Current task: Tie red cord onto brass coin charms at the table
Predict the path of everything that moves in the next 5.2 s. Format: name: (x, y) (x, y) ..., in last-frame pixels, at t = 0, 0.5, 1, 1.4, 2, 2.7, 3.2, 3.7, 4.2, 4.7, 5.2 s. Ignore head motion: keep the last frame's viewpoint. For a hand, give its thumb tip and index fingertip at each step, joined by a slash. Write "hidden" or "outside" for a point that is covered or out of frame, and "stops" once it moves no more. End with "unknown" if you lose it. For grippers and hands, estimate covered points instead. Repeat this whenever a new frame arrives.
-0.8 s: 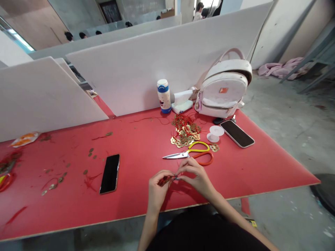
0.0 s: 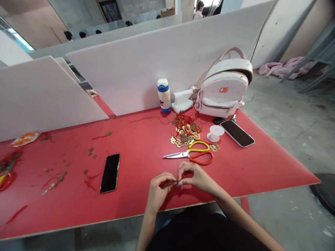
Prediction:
brass coin charm with red cord: (169, 183) (170, 181) (168, 175) (168, 176) (169, 176) (167, 175) (166, 175) (167, 176) (166, 181) (168, 176) (168, 172)
left hand: (177, 180)/(178, 183) (176, 179)/(177, 179) (171, 174)/(171, 173) (172, 176)/(170, 173) (174, 175)/(174, 174) (175, 174)/(173, 175) (174, 175)/(173, 172) (171, 174)/(172, 174) (174, 179)/(175, 182) (172, 173)/(173, 176) (171, 170)/(171, 170)
right hand: (176, 182)/(179, 182) (183, 166)/(184, 169) (176, 178)/(175, 183) (174, 182)/(172, 186) (178, 170)/(174, 171) (178, 168)/(179, 172) (184, 163)/(184, 167) (173, 178)/(174, 182) (176, 171)/(176, 176) (176, 176)/(175, 179) (173, 170)/(174, 176)

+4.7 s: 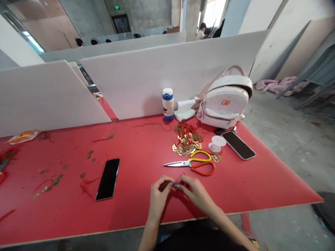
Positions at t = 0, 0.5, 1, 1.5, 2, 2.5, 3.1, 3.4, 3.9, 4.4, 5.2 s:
brass coin charm with red cord: (170, 185) (170, 180) (169, 181) (174, 181) (173, 183) (172, 190) (174, 189) (173, 189) (174, 189) (175, 189) (173, 186)
left hand: (174, 181)/(175, 185) (174, 178)/(173, 178) (173, 178)/(175, 179) (178, 181)/(181, 181) (177, 183)/(180, 183) (178, 187)/(181, 188) (179, 186)/(182, 189) (178, 187)/(180, 190) (179, 188)/(182, 189) (179, 186)/(181, 188) (179, 184)/(179, 186)
right hand: (177, 186)/(176, 188) (175, 179)/(176, 185) (183, 175)/(181, 184) (189, 171)/(184, 177) (185, 176)/(182, 177) (187, 174)/(189, 170) (183, 183)/(182, 185) (181, 185)/(180, 186) (183, 182)/(183, 185) (190, 175)/(188, 176) (180, 188)/(181, 192)

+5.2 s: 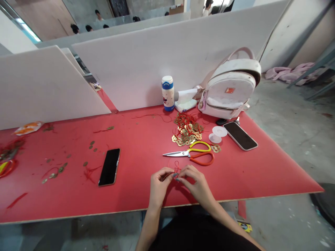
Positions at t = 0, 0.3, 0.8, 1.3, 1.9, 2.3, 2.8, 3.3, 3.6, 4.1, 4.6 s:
brass coin charm with red cord: (170, 175) (170, 176) (169, 176) (170, 177) (168, 177) (169, 179) (169, 176) (172, 182) (168, 178) (169, 182) (172, 190)
left hand: (175, 173)/(176, 174) (177, 175)/(177, 175) (176, 175)/(176, 174) (178, 176)/(177, 175) (177, 174)/(176, 176) (179, 178)/(178, 171) (173, 173)/(174, 175) (182, 180)/(182, 184) (175, 172)/(174, 179) (175, 178)/(177, 183) (180, 191)/(179, 195)
right hand: (177, 176)/(178, 180) (177, 179)/(176, 182) (178, 175)/(177, 172) (180, 171)/(181, 174) (186, 167)/(188, 172) (186, 163)/(184, 166) (175, 178)/(176, 180) (182, 173)/(181, 178) (177, 175)/(178, 181) (177, 178)/(182, 182) (177, 182)/(181, 191)

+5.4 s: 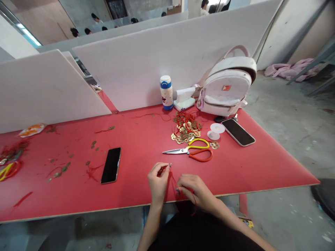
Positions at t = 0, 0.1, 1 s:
brass coin charm with red cord: (165, 170) (170, 171) (173, 171)
left hand: (169, 165)/(170, 167) (172, 167)/(174, 168) (178, 169)/(181, 170)
right hand: (178, 185)/(180, 194) (185, 173)/(182, 181) (198, 159)/(195, 167)

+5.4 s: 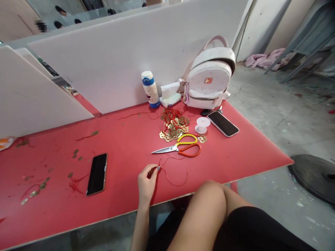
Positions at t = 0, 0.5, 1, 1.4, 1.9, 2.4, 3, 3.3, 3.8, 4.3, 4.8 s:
left hand: (157, 168)/(159, 168) (157, 168)/(159, 168) (158, 167)/(160, 167) (159, 166)/(160, 166) (159, 165)/(161, 165) (159, 165)/(161, 165) (160, 166)/(163, 166) (163, 167)/(167, 167) (164, 168)/(167, 169) (162, 171)/(165, 171) (161, 170)/(162, 168)

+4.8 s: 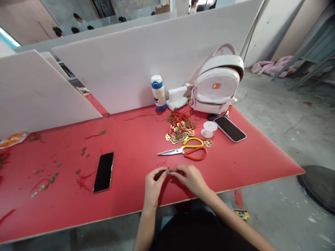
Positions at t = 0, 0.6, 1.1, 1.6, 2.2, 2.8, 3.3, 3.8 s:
brass coin charm with red cord: (163, 173) (163, 175) (164, 177) (164, 175) (163, 174) (164, 174) (165, 177) (164, 192)
left hand: (167, 171)/(168, 169) (168, 172)/(168, 170) (174, 175)/(172, 172) (174, 173)/(171, 173) (171, 173)/(170, 171) (166, 171)/(169, 170) (167, 175)/(171, 174) (167, 189)/(170, 186)
right hand: (172, 172)/(173, 177) (175, 172)/(166, 170) (172, 169)/(171, 172) (174, 164)/(173, 168) (175, 162)/(173, 166) (170, 170)/(172, 169) (179, 168)/(180, 169) (196, 175)/(191, 172)

